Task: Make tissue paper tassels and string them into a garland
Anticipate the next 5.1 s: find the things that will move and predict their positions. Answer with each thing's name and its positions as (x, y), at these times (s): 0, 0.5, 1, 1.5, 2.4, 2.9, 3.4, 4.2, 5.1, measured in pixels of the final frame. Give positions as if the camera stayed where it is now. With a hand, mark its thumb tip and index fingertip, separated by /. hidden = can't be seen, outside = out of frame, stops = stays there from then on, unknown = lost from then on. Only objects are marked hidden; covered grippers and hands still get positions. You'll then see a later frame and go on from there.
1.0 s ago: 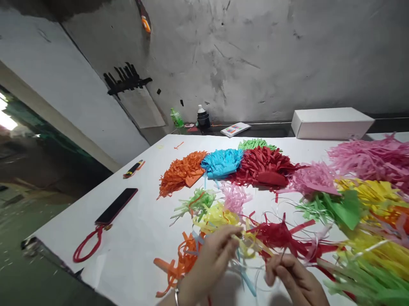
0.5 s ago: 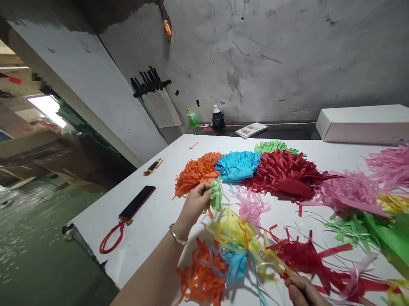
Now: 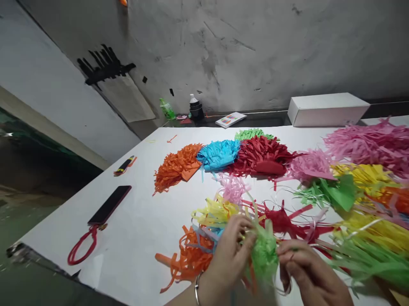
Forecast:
green tissue paper tassel: (264, 252) (278, 296) (274, 294) (275, 290) outside outside stops
yellow tissue paper tassel: (216, 212) (216, 212) (216, 212) (216, 212) (216, 212) (232, 203) (251, 224) (263, 287) (264, 289)
thin metal needle: (291, 256) (293, 255) (282, 262) (283, 258) (299, 245) (291, 247) (297, 250) (310, 256) (301, 258)
thin white string: (300, 223) (307, 237) (306, 244) (305, 243) (299, 241) (295, 234) (305, 246) stops
left hand: (256, 233)/(252, 232) (282, 259)/(280, 272) (274, 251)/(270, 265) (270, 250)/(269, 264) (294, 303)/outside (235, 208)/(237, 210) (256, 220)/(252, 228) (284, 266)/(284, 276) (282, 261)/(276, 264)
right hand: (289, 259)/(279, 262) (295, 268)/(286, 262) (292, 280)/(284, 273) (292, 276)/(284, 271) (302, 252)/(299, 257) (291, 254)/(285, 257) (287, 287)/(282, 264) (311, 277)/(302, 276) (304, 269)/(298, 274)

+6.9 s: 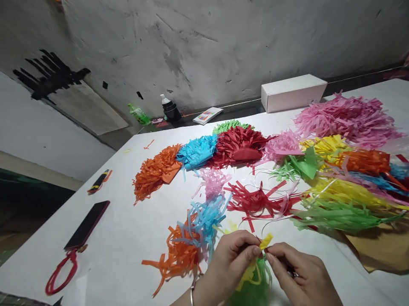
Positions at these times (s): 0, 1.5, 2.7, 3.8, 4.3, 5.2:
yellow tissue paper tassel: (251, 265) (240, 297) stops
pink tissue paper tassel: (213, 181) (209, 179) (237, 230) (237, 262) (232, 255) (233, 262)
thin metal needle: (264, 252) (277, 217) hidden (260, 241) (263, 246) (258, 241)
thin white string: (275, 214) (268, 195) stops
left hand: (263, 247)/(265, 253) (226, 201)/(234, 195) (241, 229)/(239, 224) (245, 238)/(247, 239) (250, 250)/(257, 248) (257, 267)/(263, 260)
right hand: (269, 255)/(267, 264) (275, 227)/(274, 226) (260, 260)/(252, 256) (263, 256)/(257, 253) (259, 250)/(253, 247) (260, 246)/(260, 254)

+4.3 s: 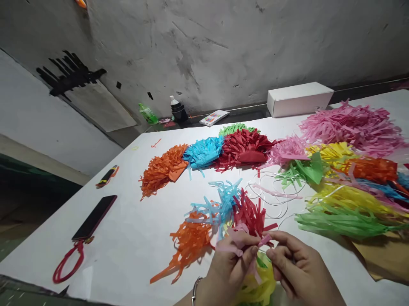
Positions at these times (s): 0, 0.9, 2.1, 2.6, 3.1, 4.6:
pink tissue paper tassel: (244, 247) (244, 254) (271, 291) stops
red tissue paper tassel: (249, 214) (249, 214) (258, 233) (260, 239) (260, 238) (252, 233)
blue tissue paper tassel: (219, 206) (219, 206) (219, 206) (219, 206) (219, 206) (216, 197)
thin metal needle: (269, 246) (265, 240) (269, 238) (271, 242) (271, 242) (294, 223)
left hand: (257, 247)/(264, 247) (263, 266)/(268, 259) (265, 236)/(262, 240) (263, 240)/(259, 245) (263, 239)/(258, 244) (234, 201)/(237, 207)
right hand: (266, 249)/(259, 246) (267, 245)/(266, 253) (274, 253)/(267, 253) (276, 256)/(270, 262) (276, 257)/(268, 262) (294, 240)/(293, 235)

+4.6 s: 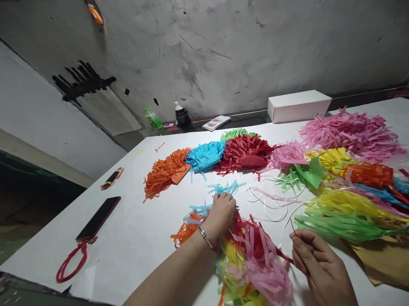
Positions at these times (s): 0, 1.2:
blue tissue paper tassel: (217, 200) (245, 253)
thin metal needle: (293, 225) (262, 239)
left hand: (235, 204)/(237, 210) (256, 233)/(248, 230)
right hand: (292, 241)/(291, 237) (265, 256)/(262, 266)

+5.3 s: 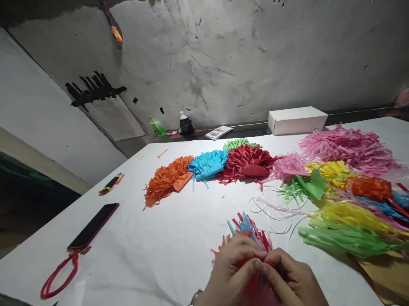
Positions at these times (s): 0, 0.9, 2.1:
orange tissue paper tassel: (246, 268) hidden (337, 201)
bunch of multicolored strung tassels: (355, 219) hidden (342, 229)
thin metal needle: hidden (192, 205) (127, 211)
thin white string: (276, 214) (250, 212) (227, 225)
left hand: (261, 257)/(268, 262) (195, 203)/(195, 213) (140, 214)/(129, 214)

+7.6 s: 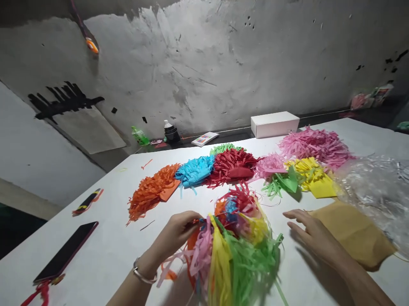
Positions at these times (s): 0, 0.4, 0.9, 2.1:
bunch of multicolored strung tassels: (230, 247) (219, 246) (214, 243) (214, 252)
thin white string: (270, 201) (269, 213) (267, 219) (269, 222)
left hand: (203, 223)/(206, 225) (189, 227)/(191, 229) (187, 227)/(186, 227) (235, 225)/(244, 229)
right hand: (286, 221)/(280, 217) (277, 236)/(266, 236) (310, 215)/(312, 221) (287, 229)/(278, 211)

